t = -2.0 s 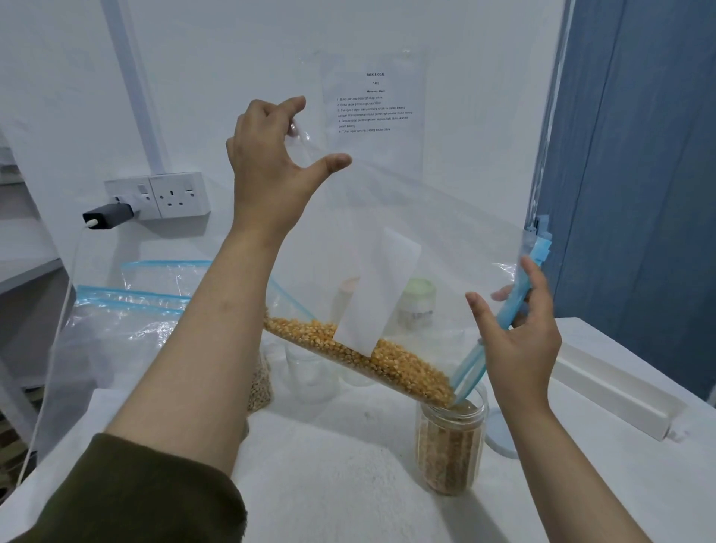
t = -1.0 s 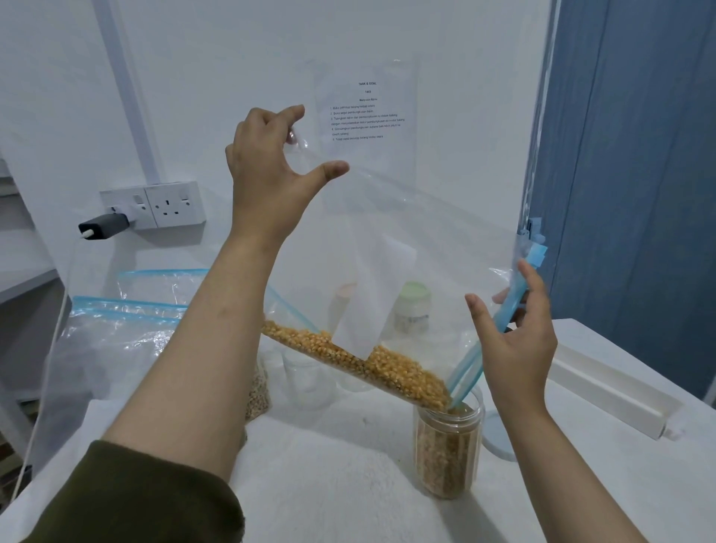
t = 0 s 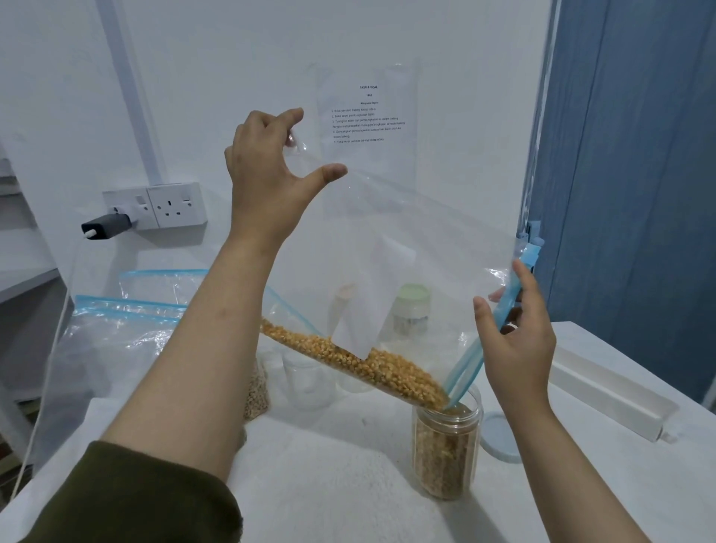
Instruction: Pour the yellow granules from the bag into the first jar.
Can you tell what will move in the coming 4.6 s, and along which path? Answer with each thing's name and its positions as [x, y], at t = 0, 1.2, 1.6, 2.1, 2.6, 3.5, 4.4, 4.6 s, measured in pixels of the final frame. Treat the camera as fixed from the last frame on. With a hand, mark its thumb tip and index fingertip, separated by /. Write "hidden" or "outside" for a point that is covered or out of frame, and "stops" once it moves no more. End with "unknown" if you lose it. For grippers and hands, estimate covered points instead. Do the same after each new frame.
left hand: [345, 163]/[302, 114] [350, 167]/[306, 116] [357, 169]/[315, 117] [358, 164]/[315, 114] [359, 166]/[316, 116] [310, 191]/[310, 121] [273, 190]/[285, 156] [268, 219]/[245, 169]
right hand: [479, 298]/[514, 260] [479, 301]/[513, 269] [419, 282]/[425, 248] [427, 245]/[443, 187] [432, 243]/[449, 186] [433, 241]/[452, 192] [434, 242]/[451, 199] [427, 246]/[441, 201]

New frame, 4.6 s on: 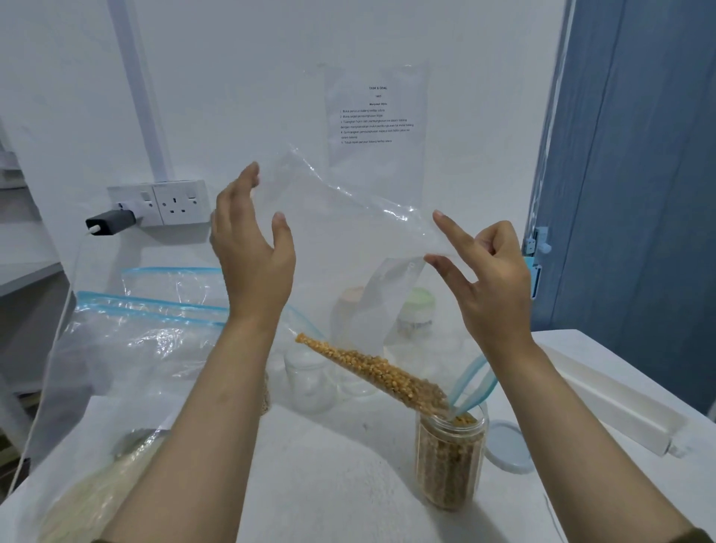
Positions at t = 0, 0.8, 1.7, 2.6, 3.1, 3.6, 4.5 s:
clear zip bag with blue seal: [386, 291] [385, 286] [386, 277] [399, 267] [403, 264] [404, 260] [415, 256]
left hand: [275, 219]/[253, 168] [265, 213]/[268, 180] [285, 251]/[230, 249] [312, 265]/[256, 255] [311, 268]/[257, 251] [312, 267]/[258, 248] [360, 288]/[295, 264]
right hand: [436, 251]/[452, 205] [448, 245]/[461, 207] [459, 250]/[478, 212] [488, 250]/[510, 216] [495, 251]/[517, 216] [496, 249]/[517, 214] [515, 246]/[534, 213]

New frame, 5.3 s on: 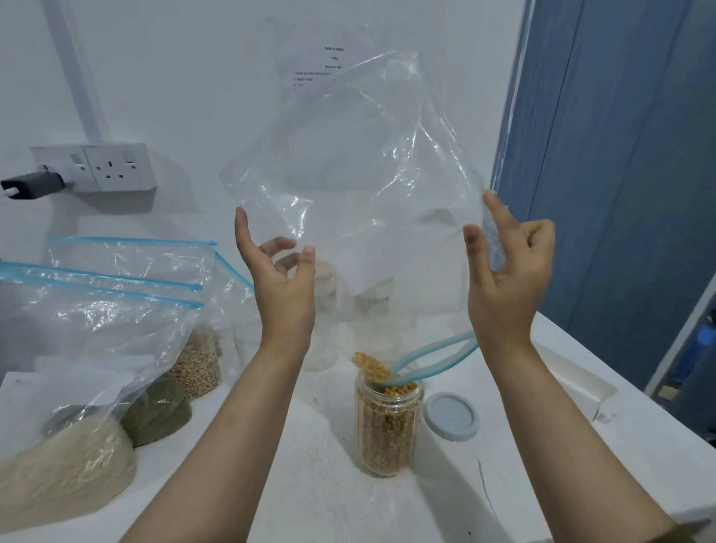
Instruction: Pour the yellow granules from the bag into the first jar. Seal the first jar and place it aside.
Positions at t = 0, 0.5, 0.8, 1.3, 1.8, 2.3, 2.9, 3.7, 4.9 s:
clear zip bag with blue seal: [367, 215] [383, 216] [387, 217] [395, 223] [403, 227] [416, 225] [448, 216] [486, 292] [533, 417]
long white box: [573, 381] [573, 381] [573, 381] [573, 381] [573, 381] [573, 381] [573, 381] [573, 381] [544, 362]
left hand: [308, 245]/[243, 207] [317, 235]/[259, 189] [320, 230]/[265, 180] [325, 227]/[275, 176] [329, 225]/[285, 174] [339, 253]/[283, 209] [369, 367]/[336, 307] [362, 334]/[374, 310] [463, 343]/[444, 311]
right hand: [473, 224]/[492, 196] [493, 231]/[508, 206] [498, 230]/[510, 204] [495, 238]/[514, 209] [475, 266]/[523, 227] [484, 273]/[519, 234] [485, 246]/[508, 216] [524, 284]/[521, 255] [544, 374]/[545, 343]

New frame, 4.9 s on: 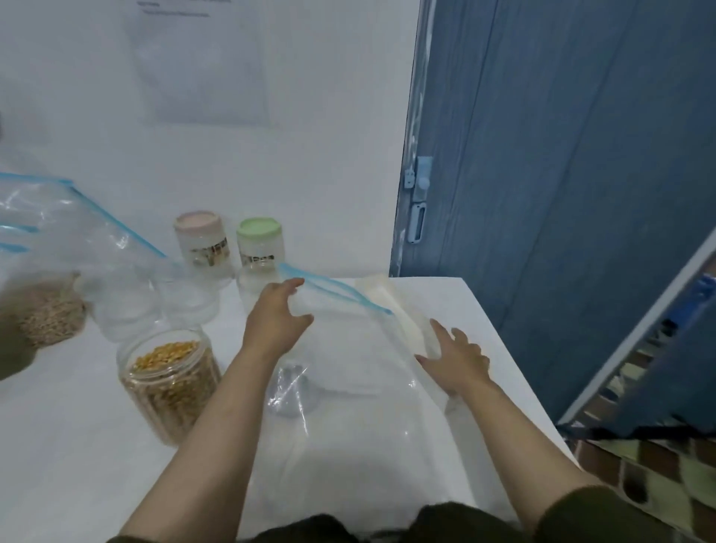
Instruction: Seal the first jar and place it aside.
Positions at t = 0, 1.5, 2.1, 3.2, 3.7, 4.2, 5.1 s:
clear zip bag with blue seal: [352, 403] [402, 380] [407, 369] [403, 365] stops
ribbed clear jar of yellow granules: [171, 386] [171, 386] [171, 386] [183, 386] [177, 397] stops
light blue jar lid: [291, 392] [291, 392] [291, 392] [264, 349] [156, 342] stops
long white box: [414, 341] [426, 332] [435, 332] [428, 344] stops
left hand: [310, 314]/[300, 277] [385, 367]/[365, 346] [388, 366]/[370, 343] [141, 336]/[141, 308] [129, 333]/[150, 314] [144, 350]/[145, 320] [107, 339]/[148, 316]
right hand: [416, 354]/[434, 320] [431, 351]/[444, 318] [436, 359]/[438, 330] [250, 361]/[266, 332] [149, 341]/[191, 288] [199, 322]/[180, 316] [200, 314]/[183, 318]

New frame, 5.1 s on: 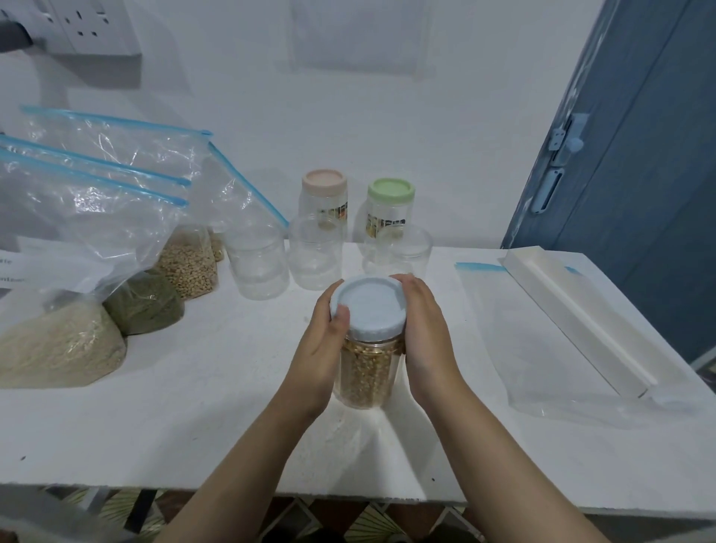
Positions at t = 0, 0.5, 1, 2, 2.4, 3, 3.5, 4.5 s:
ribbed clear jar of yellow granules: [367, 362] [369, 363] [369, 362] [371, 365] [372, 364] [367, 363] [350, 270] [266, 205]
light blue jar lid: [369, 306] [371, 307] [370, 307] [374, 313] [375, 313] [371, 313] [350, 213] [263, 176]
left hand: [346, 299]/[351, 276] [374, 318]/[348, 281] [347, 309]/[345, 279] [356, 303]/[351, 281] [346, 297]/[354, 272] [339, 288]/[356, 272] [326, 203]/[339, 184] [249, 174]/[257, 166]
right hand: [402, 278]/[381, 281] [409, 269]/[376, 270] [404, 277]/[389, 279] [417, 278]/[385, 284] [412, 284]/[388, 280] [397, 302]/[384, 283] [381, 199]/[365, 189] [277, 163]/[275, 171]

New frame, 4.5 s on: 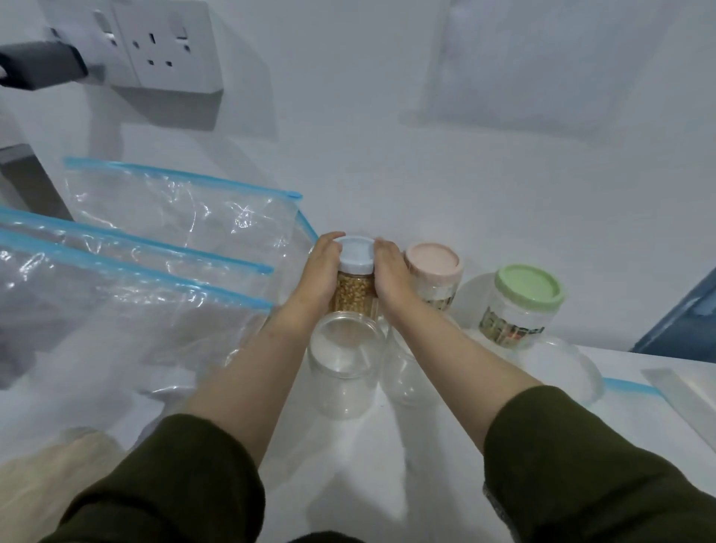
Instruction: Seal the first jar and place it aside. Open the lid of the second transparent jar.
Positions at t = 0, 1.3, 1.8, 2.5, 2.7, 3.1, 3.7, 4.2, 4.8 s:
clear labelled jar (pink-lidded): [431, 291] [445, 282] [523, 503] outside outside outside outside outside outside
pink jar lid: [433, 261] [450, 237] [538, 412] outside outside outside outside outside outside
left hand: [337, 246]/[345, 234] [446, 241]/[424, 213] [537, 414]/[456, 326] outside outside outside outside outside outside
right hand: [377, 236]/[367, 241] [475, 240]/[486, 217] [643, 459]/[574, 360] outside outside outside outside outside outside

